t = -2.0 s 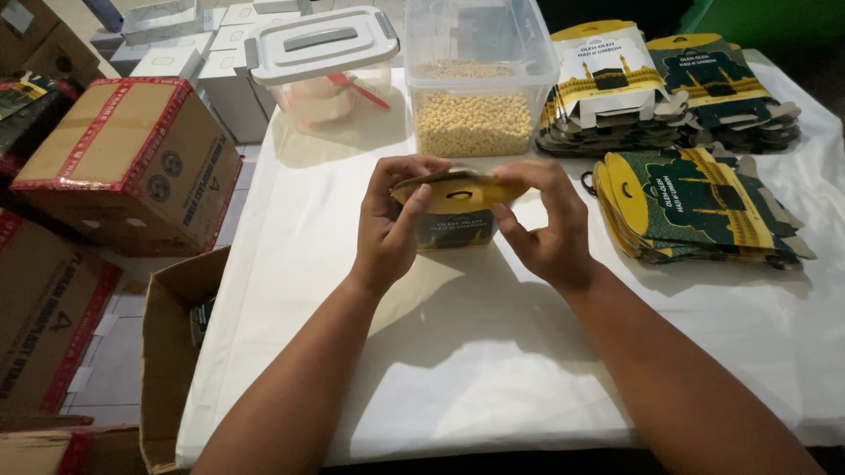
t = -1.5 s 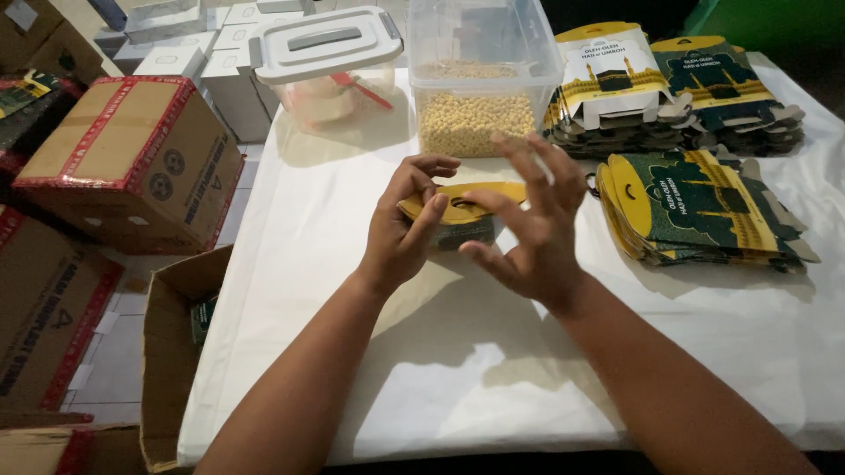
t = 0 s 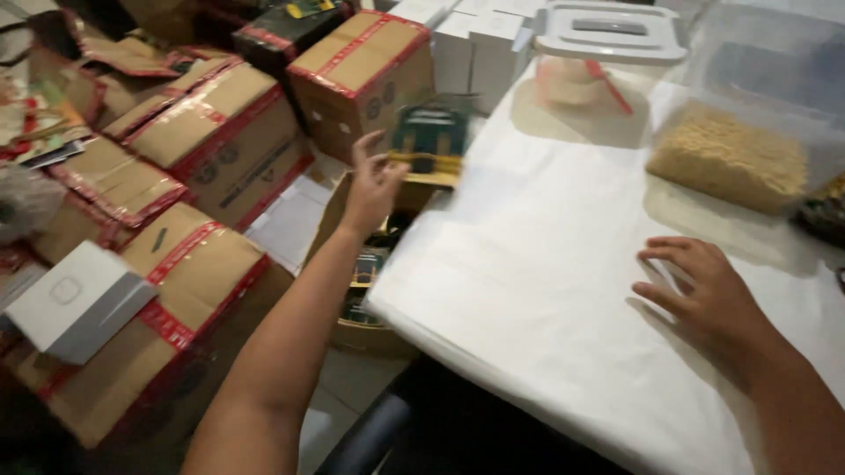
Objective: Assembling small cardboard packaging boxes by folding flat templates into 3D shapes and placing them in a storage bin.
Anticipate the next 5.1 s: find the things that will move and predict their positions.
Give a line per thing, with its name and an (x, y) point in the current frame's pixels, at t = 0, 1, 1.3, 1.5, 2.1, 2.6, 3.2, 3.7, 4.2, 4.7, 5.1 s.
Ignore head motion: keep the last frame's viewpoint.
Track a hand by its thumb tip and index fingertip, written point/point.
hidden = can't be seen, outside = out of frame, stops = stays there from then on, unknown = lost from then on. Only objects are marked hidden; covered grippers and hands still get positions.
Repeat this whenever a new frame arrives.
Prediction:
green and yellow packaging box: outside outside outside outside outside outside (718, 182) (713, 183) (772, 199) (748, 201) (738, 201)
left hand: (404, 166)/(384, 136) (487, 153)/(483, 134) (696, 222)/(710, 188) (699, 263)/(711, 233) (701, 264)/(706, 235) (640, 152)/(708, 211) (683, 200)/(682, 155) (713, 232)/(682, 127) (732, 250)/(736, 170) (708, 199)/(712, 187) (714, 186)/(723, 156)
right hand: (638, 291)/(640, 258) (656, 292)/(669, 261) (785, 289)/(824, 262) outside outside outside (725, 221)/(763, 173) (755, 221)/(782, 182) (758, 227)/(784, 190) (790, 221)/(786, 201) (742, 250)/(832, 220)

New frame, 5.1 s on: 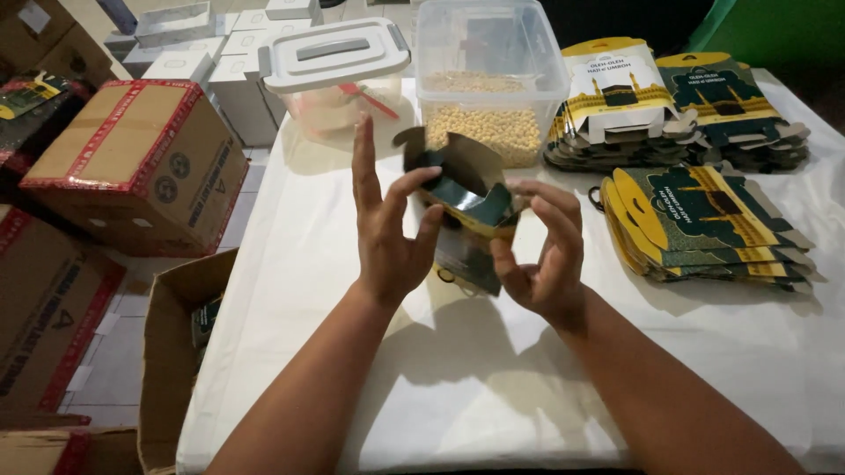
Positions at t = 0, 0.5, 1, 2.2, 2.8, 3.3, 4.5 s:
green and yellow packaging box: (461, 211) (471, 213) (472, 212) (473, 194) (504, 200) (484, 199) (482, 203)
left hand: (440, 203)/(438, 169) (483, 254)/(485, 224) (473, 250)/(455, 212) (432, 215)/(410, 151) (502, 255)/(497, 208) (485, 243)/(481, 220) (454, 218)/(453, 203)
right hand: (496, 242)/(534, 199) (492, 258)/(499, 215) (480, 247)/(475, 219) (501, 210)/(526, 194) (482, 254)/(494, 211) (492, 233)/(498, 226) (509, 210)/(511, 198)

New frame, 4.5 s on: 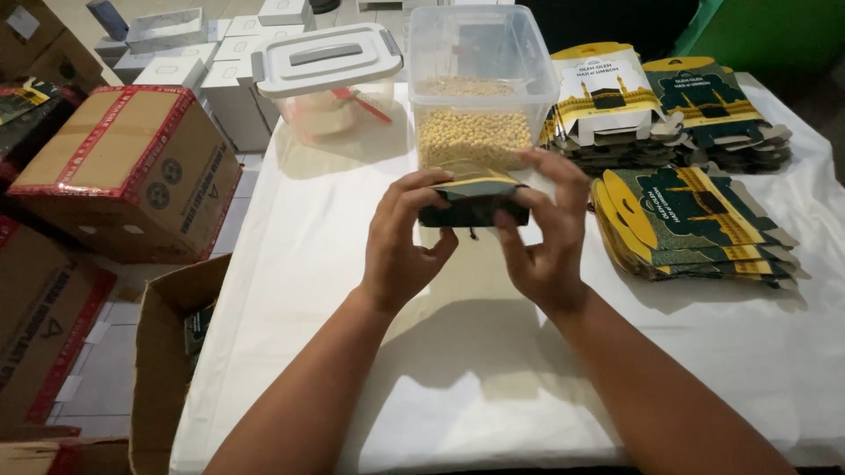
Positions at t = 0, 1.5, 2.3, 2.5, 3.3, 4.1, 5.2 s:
green and yellow packaging box: (473, 202) (464, 205) (457, 206) (456, 199) (457, 195) (482, 227) (467, 210)
left hand: (447, 220)/(446, 205) (463, 220)/(465, 203) (464, 224)/(455, 217) (458, 214)/(445, 196) (457, 235)/(414, 164) (492, 264)/(479, 223) (458, 233)/(441, 180)
right hand: (500, 211)/(502, 199) (489, 222)/(479, 193) (464, 233)/(473, 194) (480, 218)/(486, 190) (457, 251)/(489, 198) (470, 247)/(515, 166) (471, 237)/(516, 165)

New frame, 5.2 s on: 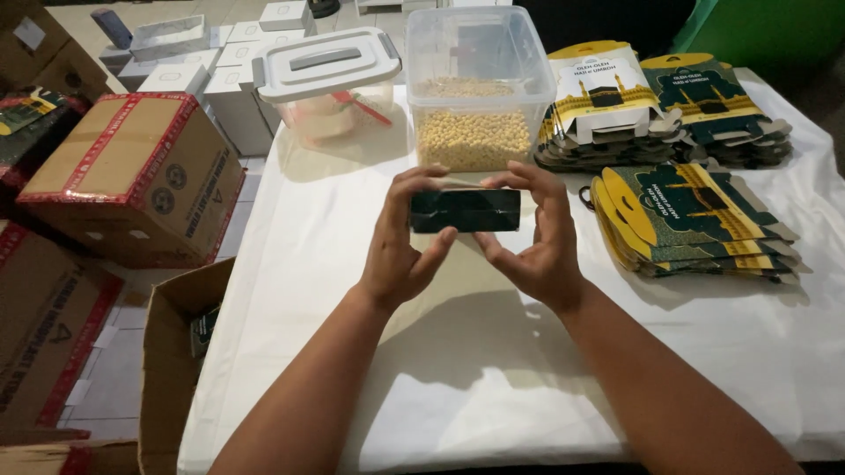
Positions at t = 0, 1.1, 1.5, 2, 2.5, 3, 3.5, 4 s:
green and yellow packaging box: (465, 208) (474, 175) (490, 188) (460, 207) (471, 232) (458, 214) (449, 209) (449, 216)
left hand: (456, 232)/(439, 180) (423, 202)/(385, 165) (434, 195)/(370, 147) (474, 254)/(408, 150) (467, 265)/(479, 187) (480, 255)/(427, 154) (410, 201)/(420, 170) (423, 202)/(414, 210)
right hand: (469, 236)/(513, 163) (496, 201)/(563, 141) (511, 193)/(558, 138) (513, 212)/(479, 175) (507, 232)/(482, 178) (500, 218)/(502, 211) (488, 208)/(500, 185) (490, 215)/(500, 204)

